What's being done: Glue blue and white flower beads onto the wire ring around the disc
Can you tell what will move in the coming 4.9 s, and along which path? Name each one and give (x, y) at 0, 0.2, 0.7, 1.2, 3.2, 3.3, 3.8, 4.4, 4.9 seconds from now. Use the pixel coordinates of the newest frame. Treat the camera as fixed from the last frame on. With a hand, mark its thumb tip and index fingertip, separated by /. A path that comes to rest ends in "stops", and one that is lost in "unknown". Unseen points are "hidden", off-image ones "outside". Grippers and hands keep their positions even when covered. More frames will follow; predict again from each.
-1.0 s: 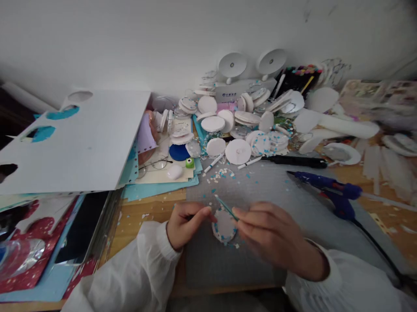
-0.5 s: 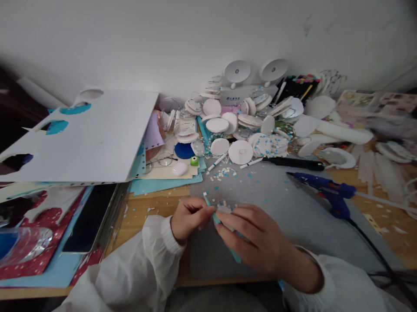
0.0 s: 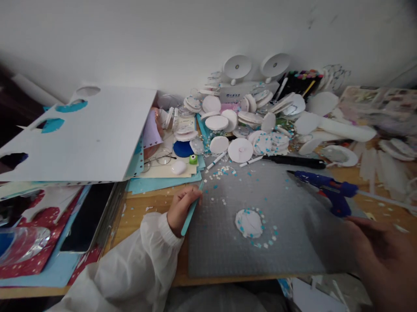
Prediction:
teal tweezers: (191, 211) (192, 214) (198, 230) (203, 228) (208, 227) (208, 226) (205, 226) (205, 223) (207, 223)
blue hot glue gun: (329, 187) (329, 187) (329, 187) (329, 187) (321, 168) (309, 169) (300, 179) (279, 173) (267, 185)
white disc with beaded wire ring: (248, 223) (248, 223) (233, 226) (230, 226) (231, 232) stops
small white flower bead: (205, 180) (208, 183) (217, 197) (221, 196) (223, 196) (222, 195) (221, 194) (219, 192) (222, 195)
left hand: (201, 190)/(198, 205) (203, 194)/(199, 208) (208, 209)/(206, 227) (214, 208)/(210, 225) (218, 209)/(213, 224) (217, 207)/(212, 224) (216, 206)/(211, 222) (218, 203)/(209, 218) (220, 204)/(205, 219)

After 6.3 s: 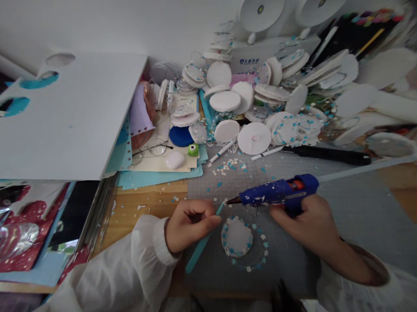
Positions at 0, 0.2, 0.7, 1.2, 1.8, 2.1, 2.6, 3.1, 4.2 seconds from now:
teal tweezers: (203, 241) (203, 241) (200, 240) (198, 235) (199, 238) (203, 238) (302, 179) (275, 198) (269, 196)
blue hot glue gun: (281, 192) (281, 194) (357, 179) (361, 181) (365, 182) stops
white disc with beaded wire ring: (237, 237) (237, 237) (237, 237) (237, 237) (237, 237) (237, 237) (236, 236) (231, 230) (230, 230)
small white flower bead: (225, 201) (224, 203) (221, 199) (217, 194) hidden hidden hidden (244, 222) (240, 217)
left hand: (223, 218)/(201, 230) (222, 217)/(201, 231) (220, 215)/(204, 231) (214, 208)/(208, 224) (209, 203)/(201, 220) (210, 201)/(198, 220) (240, 236)/(235, 227) (226, 219)/(213, 234) (228, 219)/(212, 232)
right hand: (274, 203)/(290, 220) (274, 202)/(283, 212) (336, 184)/(350, 192) (351, 209)/(372, 209) (210, 243)/(201, 232) (207, 237)/(205, 232) (283, 182)/(289, 183) (271, 197)/(274, 199) (266, 196)/(267, 197)

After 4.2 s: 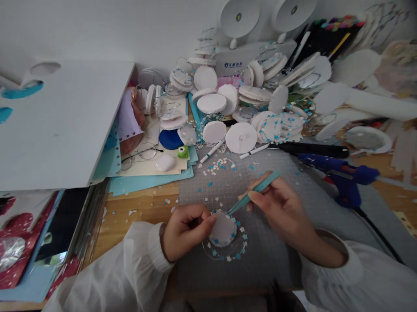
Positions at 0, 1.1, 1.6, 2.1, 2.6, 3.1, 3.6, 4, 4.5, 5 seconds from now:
teal tweezers: (253, 192) (249, 194) (250, 187) (246, 193) (272, 175) (251, 177) (256, 184) (250, 180) (259, 181) (240, 200)
white disc with beaded wire ring: (222, 229) (221, 229) (221, 229) (221, 230) (221, 228) (224, 235) (221, 235) (226, 240) stops
small blue flower bead: hidden hidden hidden hidden hidden hidden (228, 175) (229, 176) (230, 176) (206, 205)
left hand: (216, 218)/(203, 232) (217, 218)/(204, 233) (216, 219)/(203, 235) (216, 219)/(202, 234) (215, 215)/(199, 231) (218, 221)/(202, 234) (211, 211)/(206, 218) (218, 226)/(224, 224) (207, 206)/(212, 208) (213, 211)/(212, 203)
right hand: (251, 193)/(253, 194) (243, 196)/(246, 197) (248, 184)/(249, 187) (243, 192)/(245, 194) (259, 173)/(267, 174) (240, 176)/(241, 177) (243, 180)/(251, 183) (239, 178)/(242, 179) (244, 180)/(253, 185) (236, 200)/(246, 201)

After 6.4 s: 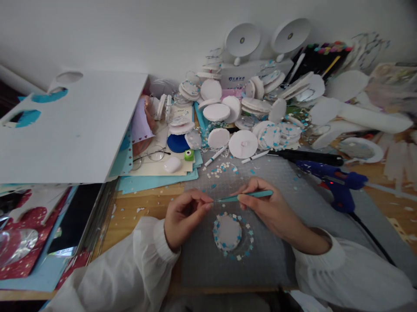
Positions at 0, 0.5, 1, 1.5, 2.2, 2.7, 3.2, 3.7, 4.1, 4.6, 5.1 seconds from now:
right hand: (239, 197)/(249, 198) (238, 201)/(247, 200) (240, 202)/(249, 201) (242, 199)/(250, 200) (239, 203)/(248, 203) (238, 201)/(247, 200) (239, 202)/(248, 200) (241, 205)/(251, 205) stops

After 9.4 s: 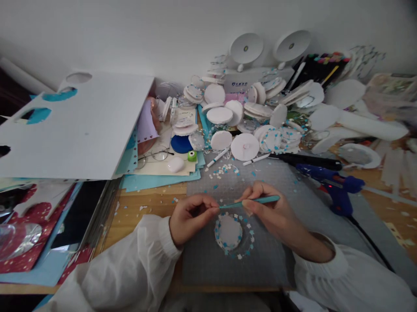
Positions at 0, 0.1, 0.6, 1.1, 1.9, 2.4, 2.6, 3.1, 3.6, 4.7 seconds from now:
teal tweezers: (250, 202) (249, 202) (259, 193) (209, 222) (195, 222) (194, 225) (193, 227) (196, 227) (198, 229) (201, 229)
blue hot glue gun: (334, 182) (334, 182) (334, 182) (334, 182) (334, 182) (333, 181) (346, 185) (301, 172) (260, 182) (259, 184)
small blue flower bead: (220, 207) (220, 207) (224, 192) hidden hidden hidden hidden (208, 192) (211, 198) (217, 197)
left hand: (222, 210)/(218, 212) (222, 211)/(219, 212) (219, 205)/(220, 209) (207, 200)/(212, 214) (200, 191)/(200, 213) (204, 194)/(200, 217) (205, 196)/(201, 219) (207, 199)/(202, 223) (214, 202)/(204, 230) (215, 204)/(205, 232)
right hand: (244, 202)/(253, 205) (244, 201)/(254, 204) (252, 192)/(264, 199) (209, 238)/(212, 238) unknown

